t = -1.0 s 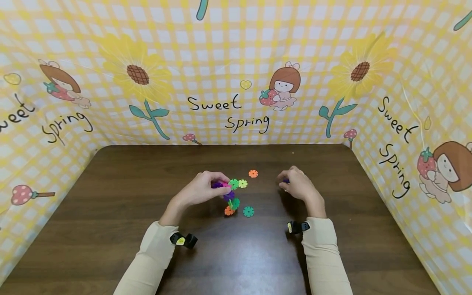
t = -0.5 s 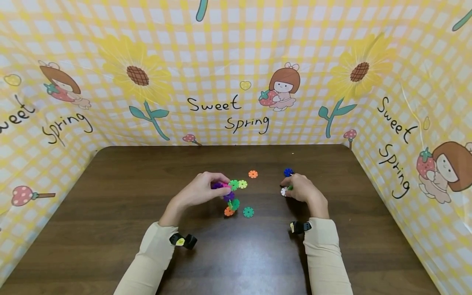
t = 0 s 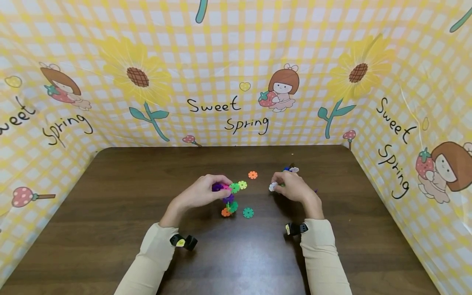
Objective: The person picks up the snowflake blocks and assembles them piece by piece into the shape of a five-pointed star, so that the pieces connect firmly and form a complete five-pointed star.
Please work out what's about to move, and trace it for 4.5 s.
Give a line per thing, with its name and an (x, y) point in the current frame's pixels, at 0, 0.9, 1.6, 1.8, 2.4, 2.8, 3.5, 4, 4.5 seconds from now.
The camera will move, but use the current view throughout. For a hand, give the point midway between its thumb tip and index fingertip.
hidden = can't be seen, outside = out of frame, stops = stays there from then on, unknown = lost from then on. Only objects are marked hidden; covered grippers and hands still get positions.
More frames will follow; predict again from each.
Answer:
multicolored snowflake block assembly: (229, 198) (225, 198) (225, 196) (225, 197) (223, 200) (224, 209) (225, 199) (223, 196) (227, 194)
white, blue and green snowflake piece: (273, 187) (248, 185) (246, 185) (245, 185) (242, 185) (241, 189) (233, 173) (228, 169) (226, 172)
green snowflake disc: (248, 213) (248, 213) (248, 213) (248, 213) (248, 213) (248, 213) (248, 213) (250, 207) (244, 187)
left hand: (224, 190) (224, 196) (225, 196) (224, 195) (224, 197) (228, 198) (223, 186) (220, 180) (225, 179)
right hand: (265, 186) (243, 185) (241, 185) (240, 184) (236, 184) (234, 185) (239, 213) (243, 206) (236, 191)

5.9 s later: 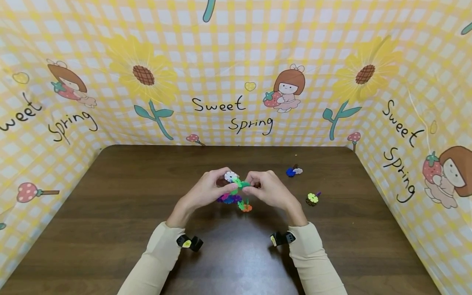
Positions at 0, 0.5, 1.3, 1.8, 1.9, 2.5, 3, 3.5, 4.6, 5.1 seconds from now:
multicolored snowflake block assembly: (232, 197) (258, 214) (246, 206) (243, 200) (243, 200) (243, 197) (244, 198) (236, 200) (229, 203) (227, 203)
white, blue and green snowflake piece: (231, 177) (230, 183) (229, 191) (225, 186) (225, 186) (224, 186) (226, 188) (222, 185) (219, 182) (218, 183)
green snowflake disc: (244, 184) (238, 193) (248, 188) (244, 187) (243, 187) (242, 183) (243, 186) (241, 184) (237, 185) (235, 188)
dark blue and white snowflake piece: (294, 172) (294, 172) (294, 172) (294, 172) (294, 172) (294, 172) (294, 172) (294, 172) (287, 174) (258, 177)
left hand: (229, 183) (245, 201) (236, 193) (232, 188) (231, 188) (231, 186) (232, 191) (229, 187) stops
right hand: (237, 189) (232, 185) (240, 183) (240, 184) (239, 184) (237, 182) (237, 183) (254, 173) (274, 174) (247, 175)

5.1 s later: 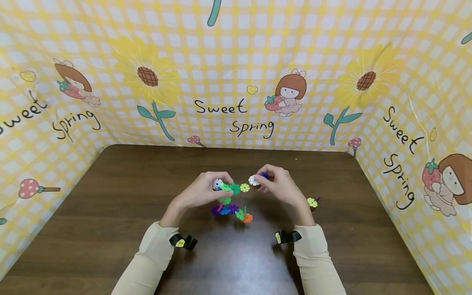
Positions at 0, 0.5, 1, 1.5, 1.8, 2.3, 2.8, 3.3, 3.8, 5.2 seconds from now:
multicolored snowflake block assembly: (226, 205) (225, 204) (226, 203) (231, 201) (229, 202) (225, 214) (224, 218) (223, 220) (222, 219) (225, 199)
white, blue and green snowflake piece: (218, 184) (217, 185) (219, 184) (221, 181) (220, 183) (215, 192) (210, 201) (205, 211) (203, 212) hidden
dark blue and white snowflake piece: (258, 179) (248, 183) (246, 183) (248, 178) (247, 180) (236, 184) (236, 189) (233, 190) (229, 189) (222, 175)
yellow snowflake disc: (245, 188) (245, 188) (245, 188) (245, 188) (245, 188) (245, 188) (245, 188) (244, 188) (248, 192) (233, 188)
left hand: (226, 190) (224, 190) (226, 190) (228, 185) (227, 187) (231, 189) (229, 196) (226, 198) (224, 197) (217, 181)
right hand: (247, 177) (239, 182) (238, 181) (240, 178) (238, 178) (229, 182) (234, 178) (234, 187) (239, 191) (227, 187)

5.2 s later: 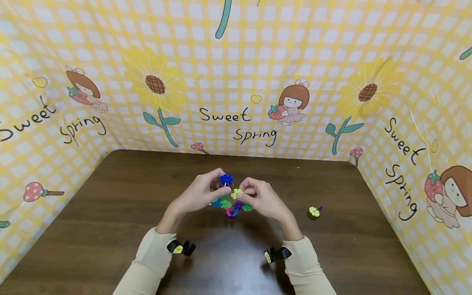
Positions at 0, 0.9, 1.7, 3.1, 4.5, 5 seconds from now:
dark blue and white snowflake piece: (226, 181) (225, 184) (219, 185) (221, 187) (221, 183) (218, 177)
yellow and purple snowflake piece: (315, 211) (315, 211) (315, 211) (272, 188) (248, 191) (243, 187)
right hand: (230, 193) (232, 190) (279, 191) (261, 180) (238, 183) (238, 182)

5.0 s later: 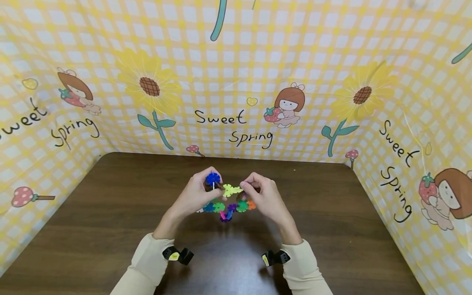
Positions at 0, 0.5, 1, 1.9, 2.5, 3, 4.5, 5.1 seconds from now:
multicolored snowflake block assembly: (226, 208) (224, 210) (225, 226) (222, 223) (222, 222) (223, 221) (223, 215) (227, 211)
white, blue and green snowflake piece: (201, 210) (199, 212) (209, 238) (206, 234) (206, 236) (207, 234) (209, 226) (217, 223)
yellow snowflake disc: (228, 190) (227, 192) (220, 215) (215, 213) hidden hidden (217, 200) hidden
yellow and purple snowflake piece: (239, 191) (238, 192) (231, 199) (225, 197) (225, 198) (224, 197) (220, 183) (219, 184)
orange snowflake disc: hidden hidden hidden (253, 195) (251, 199) (242, 191) (232, 197) (232, 194)
left hand: (215, 186) (217, 191) (228, 204) (221, 205) (220, 206) (222, 203) (216, 188) (215, 189)
right hand: (233, 185) (231, 185) (229, 191) (244, 195) (242, 198) (234, 192) (224, 195) (225, 192)

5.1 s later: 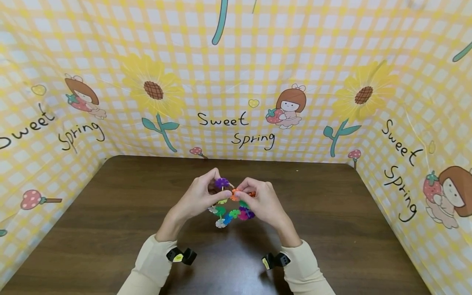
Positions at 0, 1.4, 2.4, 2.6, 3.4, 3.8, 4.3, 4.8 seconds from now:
multicolored snowflake block assembly: (230, 211) (230, 209) (233, 207) (233, 207) (229, 207) (230, 207) (239, 195) (237, 205)
white, blue and green snowflake piece: (221, 223) (219, 222) (223, 222) (223, 221) (218, 222) (219, 224) (226, 212) (222, 221)
yellow snowflake disc: hidden (218, 200) (219, 196) (219, 196) (216, 196) (215, 196) (231, 182) (231, 192)
yellow and purple snowflake piece: (222, 184) (219, 183) (222, 183) (222, 183) (217, 185) (219, 182) (237, 168) (239, 179)
orange snowflake disc: (235, 195) (234, 194) (238, 192) (236, 191) (231, 193) (232, 191) (248, 180) (246, 192)
left hand: (218, 190) (218, 189) (221, 189) (223, 191) (219, 191) (219, 189) (209, 187) (209, 189)
right hand: (228, 193) (243, 195) (245, 189) (245, 188) (238, 189) (240, 187) (254, 179) (252, 193)

